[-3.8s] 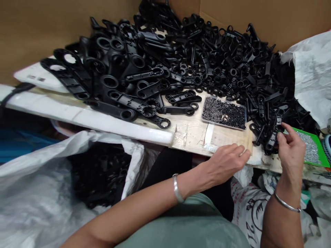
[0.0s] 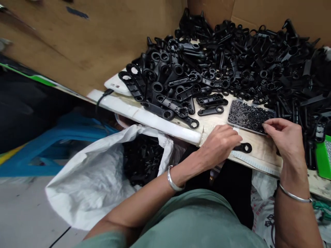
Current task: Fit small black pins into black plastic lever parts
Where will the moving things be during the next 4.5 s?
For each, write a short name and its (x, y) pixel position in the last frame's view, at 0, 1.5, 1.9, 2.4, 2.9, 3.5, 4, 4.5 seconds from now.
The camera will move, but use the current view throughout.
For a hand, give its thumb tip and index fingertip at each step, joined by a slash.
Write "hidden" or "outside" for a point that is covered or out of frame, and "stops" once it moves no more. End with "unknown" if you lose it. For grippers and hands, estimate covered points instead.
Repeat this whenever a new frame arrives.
small black pin: hidden (260, 134) (259, 134) (259, 138) (258, 139) (257, 140) (262, 144) (251, 151)
left hand: (239, 141)/(239, 143) (242, 115)/(249, 118) (259, 135)/(255, 128) (270, 143)/(256, 135) (266, 145)/(254, 137) (259, 145)/(255, 141) (244, 149)/(250, 141) (237, 151)/(239, 149)
right hand: (264, 124)/(263, 124) (261, 133)/(263, 129) (262, 137)/(264, 133) (259, 141)/(262, 136) (258, 141)/(260, 137) (258, 144)/(257, 139) (261, 145)/(261, 143) (253, 153)/(250, 154)

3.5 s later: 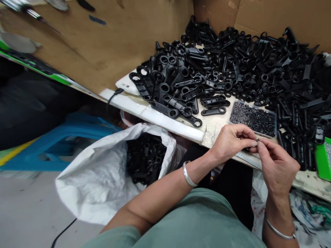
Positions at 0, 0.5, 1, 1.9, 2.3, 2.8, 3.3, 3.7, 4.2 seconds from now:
small black pin: (257, 139) (262, 143) (252, 150) hidden hidden hidden hidden hidden hidden
left hand: (259, 143)/(256, 139) (245, 148)/(250, 140) (238, 150)/(240, 148) (239, 149)/(241, 147) (240, 149)/(241, 147) (237, 146)/(241, 148) (240, 146)/(242, 145) (242, 150)/(244, 148) (242, 153)/(245, 151)
right hand: (258, 143)/(258, 138) (261, 144)/(261, 142) (253, 152)/(251, 153) (248, 149)/(247, 149) (248, 148)/(247, 150) (250, 148)/(248, 153) (248, 150)/(257, 140) (245, 147)/(253, 140) (249, 150)/(253, 141)

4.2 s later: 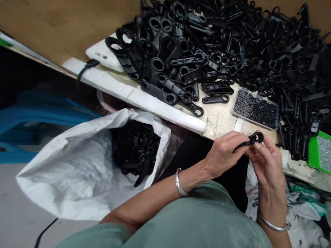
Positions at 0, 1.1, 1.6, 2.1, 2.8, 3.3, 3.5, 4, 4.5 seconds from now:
black plastic lever with ring end: (216, 99) (216, 99) (216, 99) (220, 98) (239, 130) (239, 132) stops
left hand: (246, 145)/(250, 143) (207, 112)/(208, 112) (196, 103)/(200, 104) (209, 97)/(211, 105) (225, 126)/(232, 128) (225, 125)/(231, 129) (229, 126)/(232, 129) (231, 134)/(235, 133) (232, 134)/(235, 134)
right hand: (253, 142)/(255, 133) (307, 142)/(305, 133) unknown

